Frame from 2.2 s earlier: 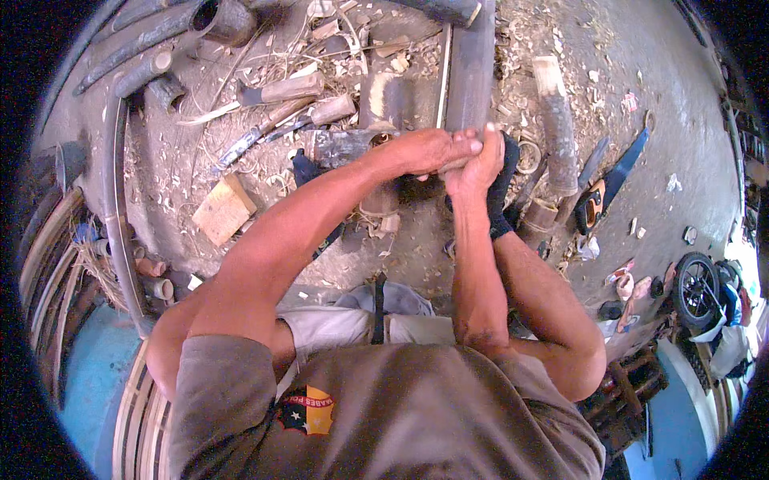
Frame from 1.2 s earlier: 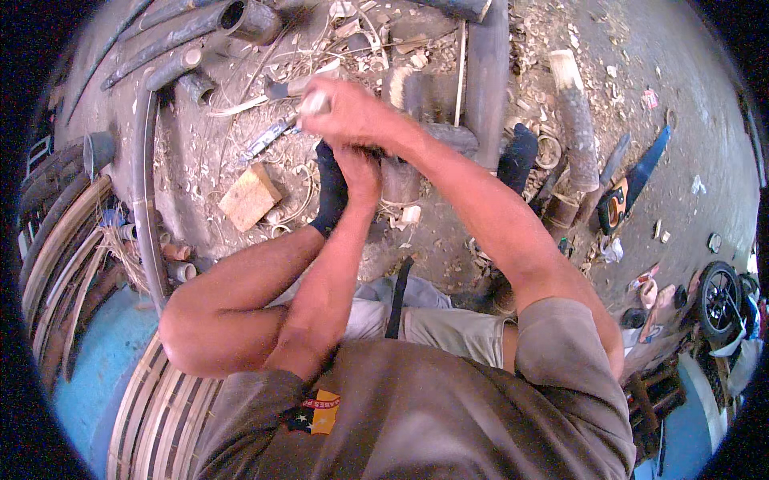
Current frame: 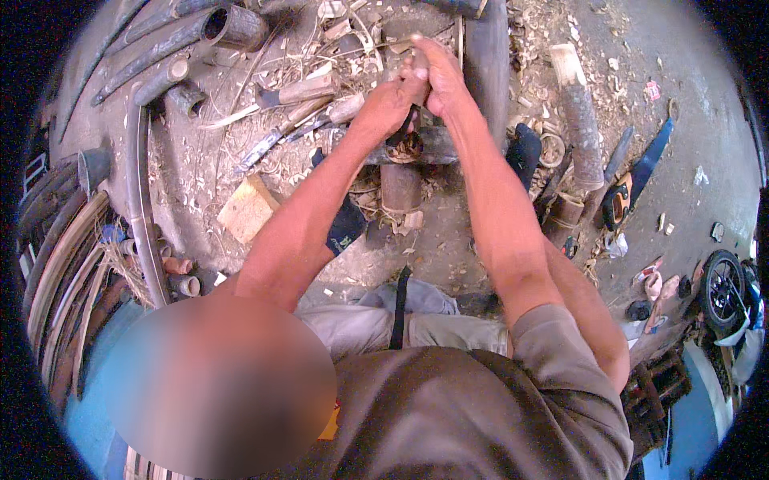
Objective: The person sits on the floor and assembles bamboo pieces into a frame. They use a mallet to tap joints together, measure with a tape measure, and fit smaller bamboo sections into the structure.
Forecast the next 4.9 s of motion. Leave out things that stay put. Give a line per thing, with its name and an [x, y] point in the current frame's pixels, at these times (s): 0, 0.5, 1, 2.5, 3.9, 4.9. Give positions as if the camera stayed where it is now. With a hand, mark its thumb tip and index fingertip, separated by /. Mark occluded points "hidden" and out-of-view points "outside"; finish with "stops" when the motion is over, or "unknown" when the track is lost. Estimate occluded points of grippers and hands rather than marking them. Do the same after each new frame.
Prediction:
curved carving knife with wooden handle: [415, 90] [346, 104] [441, 184] [355, 161] [441, 230] [441, 230]
long straight dark bamboo pole: [445, 4] [445, 4] [445, 4] [445, 4] [445, 4] [197, 164]
U-shaped bamboo frame with carved hole: [485, 66] [485, 66] [485, 66] [484, 37] [482, 11] [487, 19]
left hand: [424, 72]/[417, 103] [353, 122]/[384, 119] [461, 91]/[438, 68] [359, 140]/[354, 121] [393, 163]/[377, 117] [230, 148]/[266, 132]
right hand: [415, 38]/[416, 42] [316, 107]/[318, 86] [430, 189]/[439, 173] [374, 119]/[365, 128] outside [459, 256]/[484, 227]

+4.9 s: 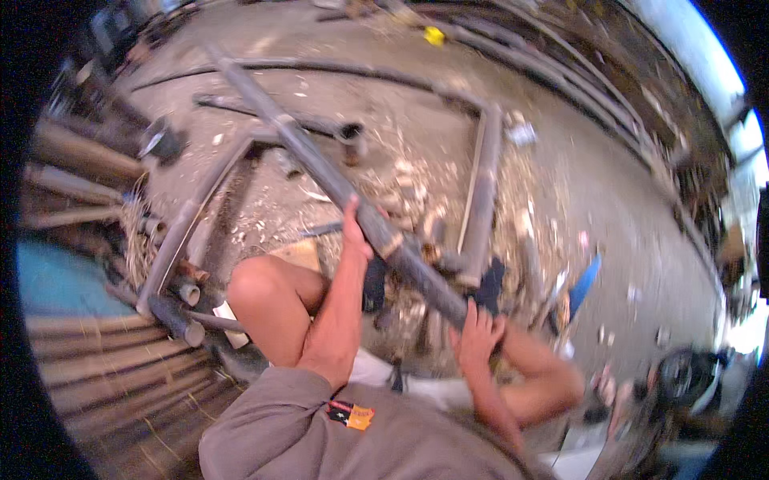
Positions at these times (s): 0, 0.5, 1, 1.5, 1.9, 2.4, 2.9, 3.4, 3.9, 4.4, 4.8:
long straight dark bamboo pole: [336, 186] [349, 166] [409, 138] [457, 154] [477, 171] [497, 186] [492, 170] [478, 147] [494, 125] [547, 87] [541, 103]
left hand: [352, 194]/[370, 202] [375, 142]/[370, 135] [480, 156]/[472, 142] [525, 187]/[515, 158] [531, 198]/[515, 158] [532, 214]/[511, 165] [544, 216]/[525, 172] [518, 210]/[500, 182] [461, 228]/[454, 199] [521, 252]/[522, 203] [520, 261]/[513, 229]
right hand: [450, 329]/[472, 301] [411, 317]/[435, 286] [424, 314]/[445, 294] [590, 154]/[606, 100] unknown

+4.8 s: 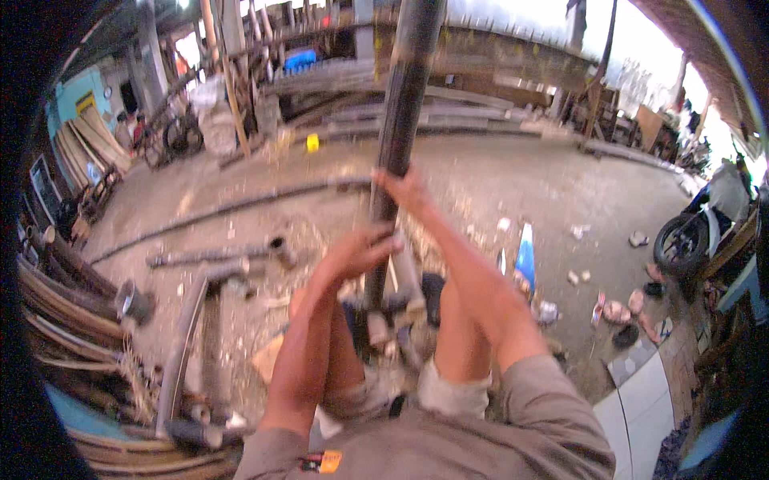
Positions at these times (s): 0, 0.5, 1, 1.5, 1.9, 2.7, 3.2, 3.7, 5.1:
long straight dark bamboo pole: [398, 150] [375, 205] [375, 203] [388, 137] [368, 134] [447, 166] hidden hidden [541, 335]
left hand: [398, 246]/[391, 234] [381, 253]/[369, 236] [380, 240]/[368, 228] [373, 198]/[370, 189] [377, 187]/[373, 176] [377, 141]/[379, 142] [346, 163]/[347, 169] [342, 181]/[341, 191] [344, 213]/[336, 213]
right hand: [373, 176]/[385, 168] [366, 168]/[397, 146] [368, 157]/[393, 138] [363, 134]/[383, 114] [374, 130]/[383, 117] [414, 46]/[453, 51] unknown

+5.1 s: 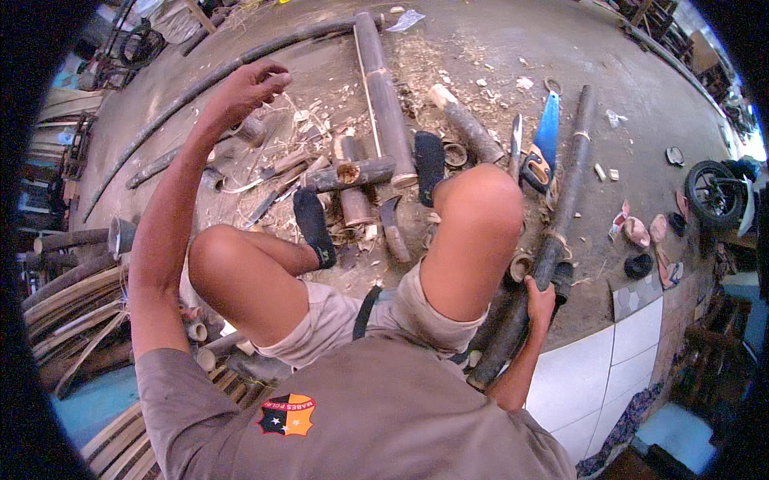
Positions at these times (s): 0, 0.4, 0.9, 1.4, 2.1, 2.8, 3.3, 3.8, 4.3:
long straight dark bamboo pole: [555, 238] [558, 187] [532, 127] stops
U-shaped bamboo frame with carved hole: [380, 86] [380, 86] [380, 86] [374, 84] [358, 50] outside [465, 39] [458, 75] [456, 87]
left hand: [287, 80]/[283, 80] [314, 159]/[304, 152] [316, 175]/[320, 188] [321, 181]/[325, 194] [272, 180]/[269, 181] [206, 175]/[225, 149] [211, 189]/[257, 150] [190, 222]/[222, 175] [188, 248]/[215, 198]
right hand: [527, 277]/[541, 279] [528, 281]/[542, 277] [452, 120]/[460, 115] [387, 98]/[401, 104] [388, 74]/[397, 79] outside [644, 122]/[625, 51] [577, 131]/[544, 70] [571, 142]/[544, 85]

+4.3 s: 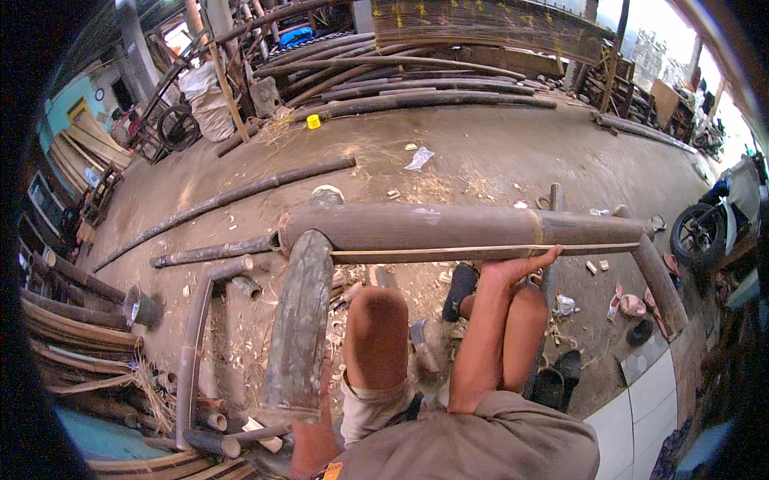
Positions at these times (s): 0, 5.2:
U-shaped bamboo frame with carved hole: [487, 230] [456, 265]
left hand: [266, 335]/[290, 300] [293, 379]/[308, 333]

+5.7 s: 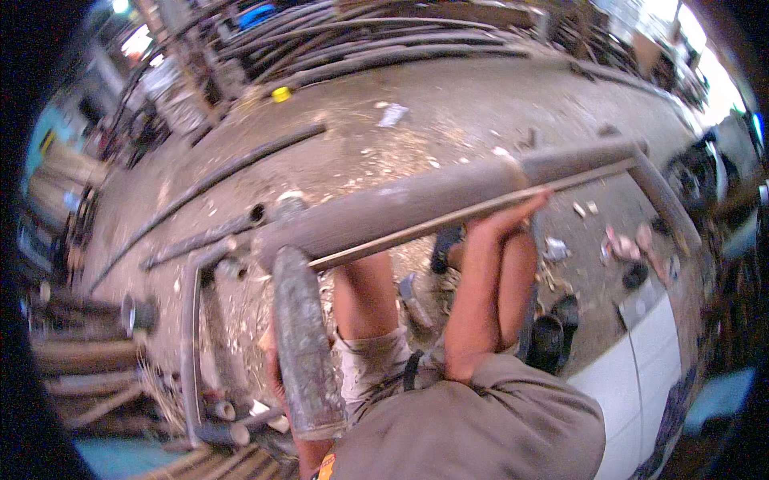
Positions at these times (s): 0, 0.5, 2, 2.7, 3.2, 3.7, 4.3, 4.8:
U-shaped bamboo frame with carved hole: [469, 192] [485, 188] hidden [615, 314] [598, 348] hidden hidden hidden
left hand: [265, 344]/[275, 311] [260, 330]/[271, 310] [280, 301]/[296, 288] [293, 291]/[301, 289] [298, 289]/[305, 289] [275, 369]/[271, 373] [219, 430]/[219, 441] [210, 420]/[217, 413]

